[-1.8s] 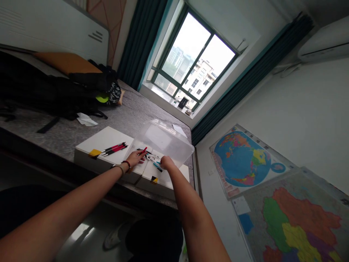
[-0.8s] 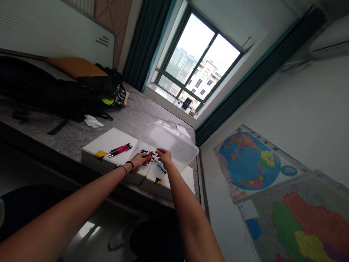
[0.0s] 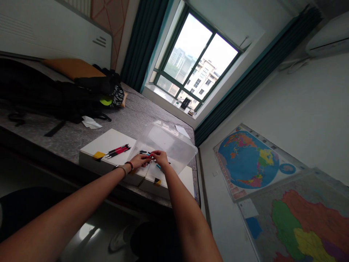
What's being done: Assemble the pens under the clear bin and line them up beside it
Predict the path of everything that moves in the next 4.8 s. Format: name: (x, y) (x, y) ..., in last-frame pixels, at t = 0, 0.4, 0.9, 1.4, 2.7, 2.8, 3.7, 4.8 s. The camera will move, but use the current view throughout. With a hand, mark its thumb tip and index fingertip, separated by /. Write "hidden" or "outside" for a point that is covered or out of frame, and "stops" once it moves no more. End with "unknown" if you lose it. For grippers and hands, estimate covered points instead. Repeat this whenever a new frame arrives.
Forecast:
right hand: (151, 153)/(151, 153) (152, 153)/(152, 153) (152, 154)/(152, 154) (152, 153)/(152, 154) (163, 166)/(162, 165) (163, 160)/(161, 159) (157, 150)/(156, 150) (157, 157)/(156, 148)

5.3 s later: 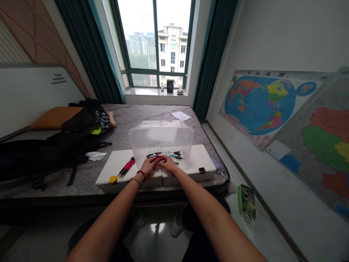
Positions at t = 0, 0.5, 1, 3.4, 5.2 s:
right hand: (159, 164)/(157, 157) (159, 162)/(160, 158) (160, 159)/(162, 158) (176, 153)/(174, 152) (159, 151)/(158, 151)

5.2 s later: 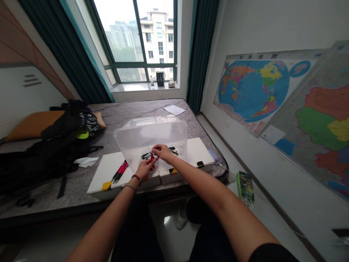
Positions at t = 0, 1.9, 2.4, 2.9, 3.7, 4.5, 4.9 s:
red pen barrel: (152, 157) (159, 155) (156, 156) (154, 160) stops
black pen grip section: hidden (155, 146) (150, 149) (149, 155) hidden (149, 157) (150, 156)
left hand: (157, 160)/(158, 160) (153, 154)/(157, 152) (150, 157)/(154, 153) (152, 163)/(155, 157) stops
right hand: (152, 150)/(152, 150) (165, 151)/(161, 157) (163, 155)/(161, 155) (157, 155)/(159, 155) (149, 159)/(148, 159) (172, 150)/(170, 149) (171, 150)/(171, 149)

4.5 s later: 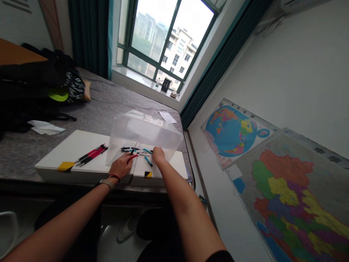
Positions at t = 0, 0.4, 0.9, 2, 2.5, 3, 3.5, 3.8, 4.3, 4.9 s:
black pen grip section: (131, 152) (132, 152) (132, 151) (133, 152) (135, 153) (136, 153) (136, 152) (135, 152) (136, 151) (146, 151)
left hand: (132, 160)/(135, 156) (132, 160)/(135, 155) (133, 159)/(136, 156) (133, 159)/(137, 157) (135, 160)/(137, 157) (136, 161)/(138, 158) (135, 160)/(138, 158) (136, 160)/(139, 158) (135, 159)/(139, 157) (139, 157)/(144, 156)
right hand: (155, 153)/(154, 153) (155, 154)/(154, 153) (154, 153)/(152, 152) (152, 158)/(149, 157) (143, 157)/(140, 156) (143, 158)/(140, 155) (141, 157)/(139, 155) (140, 158)/(138, 155) (146, 152)/(145, 152) (151, 146)/(149, 146)

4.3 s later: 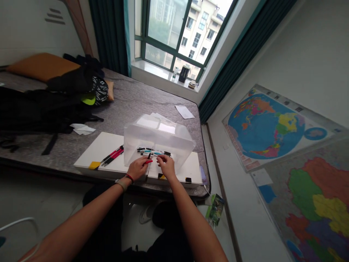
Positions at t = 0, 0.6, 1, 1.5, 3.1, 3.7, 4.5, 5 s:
red pen barrel: (148, 162) (151, 161) (145, 155) (147, 157) (149, 158) (147, 158) stops
black pen grip section: (149, 155) (158, 156) (161, 159) (161, 163) hidden (152, 158) (152, 160) (151, 161)
right hand: (158, 158)/(157, 156) (163, 152)/(161, 151) (162, 155)/(160, 153) (158, 156)/(156, 159) (152, 161)/(149, 152) (155, 158)/(155, 156) (156, 158)/(154, 163) (154, 160)/(154, 163)

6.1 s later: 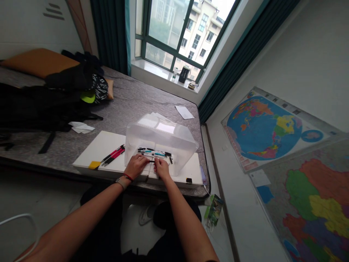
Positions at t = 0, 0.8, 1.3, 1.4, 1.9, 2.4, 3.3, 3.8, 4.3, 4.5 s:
red pen barrel: (148, 161) (149, 161) (149, 161) (149, 161) (149, 161) (149, 161) (151, 160) (149, 154) stops
black pen grip section: (152, 162) (153, 162) (153, 161) (153, 161) (153, 161) (153, 162) (157, 159) (156, 150) stops
left hand: (149, 162)/(149, 162) (149, 163)/(149, 162) (149, 163)/(150, 162) (149, 163)/(150, 162) (148, 163)/(150, 162) (149, 163)/(150, 162) (150, 163)/(149, 160) (144, 158)/(145, 155) (138, 159)/(144, 156) (138, 160)/(145, 158)
right hand: (156, 159)/(155, 164) (154, 162)/(154, 164) (154, 162)/(154, 163) (154, 162)/(154, 164) (155, 161)/(154, 164) (155, 161)/(154, 163) (164, 157)/(163, 160) (172, 151)/(170, 153) (165, 151)/(162, 151) (168, 152)/(165, 152)

